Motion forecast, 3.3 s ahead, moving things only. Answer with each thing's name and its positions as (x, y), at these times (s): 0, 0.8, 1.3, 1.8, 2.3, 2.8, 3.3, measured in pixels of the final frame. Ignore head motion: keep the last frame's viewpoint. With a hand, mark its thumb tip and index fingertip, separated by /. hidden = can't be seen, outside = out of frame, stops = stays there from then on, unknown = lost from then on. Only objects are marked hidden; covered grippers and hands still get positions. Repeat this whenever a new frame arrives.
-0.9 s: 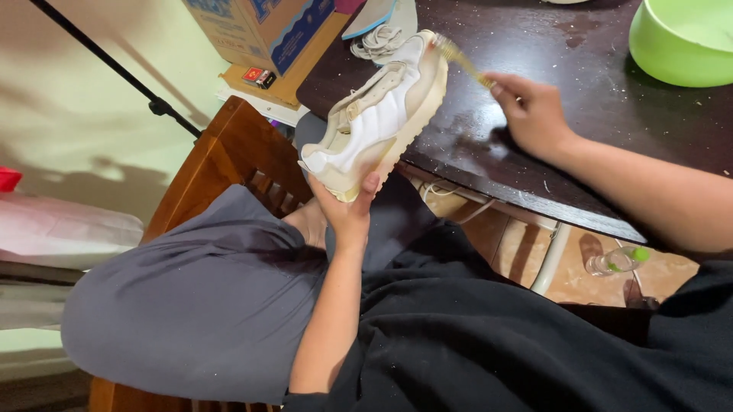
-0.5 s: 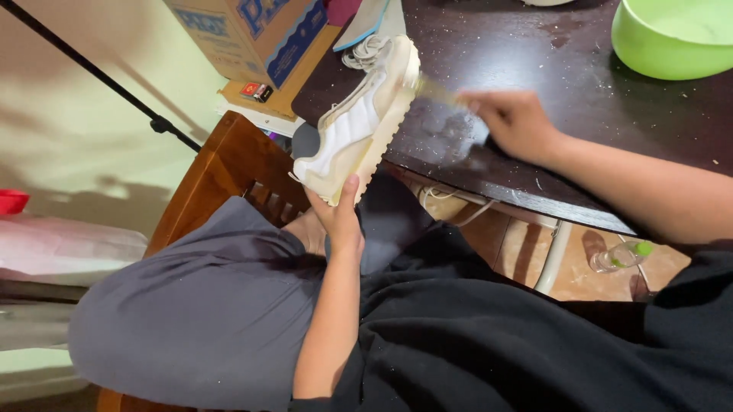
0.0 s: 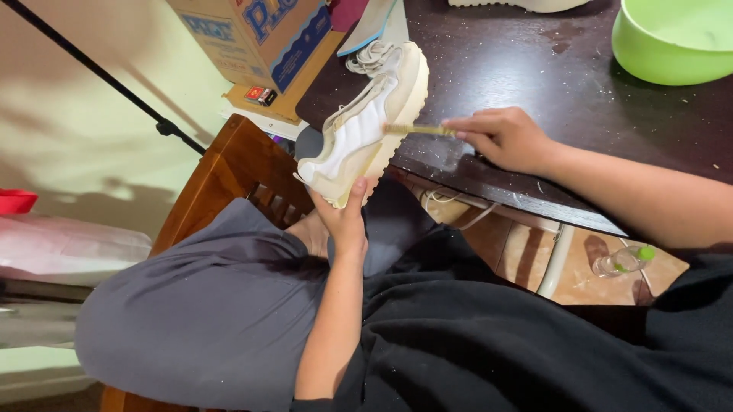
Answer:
white and beige sneaker: (366, 126) (368, 125) (366, 125) (363, 125) (361, 125) (369, 125) (393, 131)
yellow toothbrush: (423, 129) (442, 75) (441, 104) (438, 89) (438, 83) (446, 74) (448, 65)
left hand: (368, 173)/(312, 166) (369, 173)/(316, 166) (365, 174)/(314, 167) (362, 173)/(315, 172) (340, 170)/(316, 174) (356, 175)/(328, 166) (379, 194)/(304, 168)
right hand: (462, 119)/(450, 111) (474, 106)/(460, 95) (469, 116)/(454, 105) (474, 105)/(463, 96) (473, 104)/(462, 94) (477, 102)/(464, 96) (477, 94)/(468, 90)

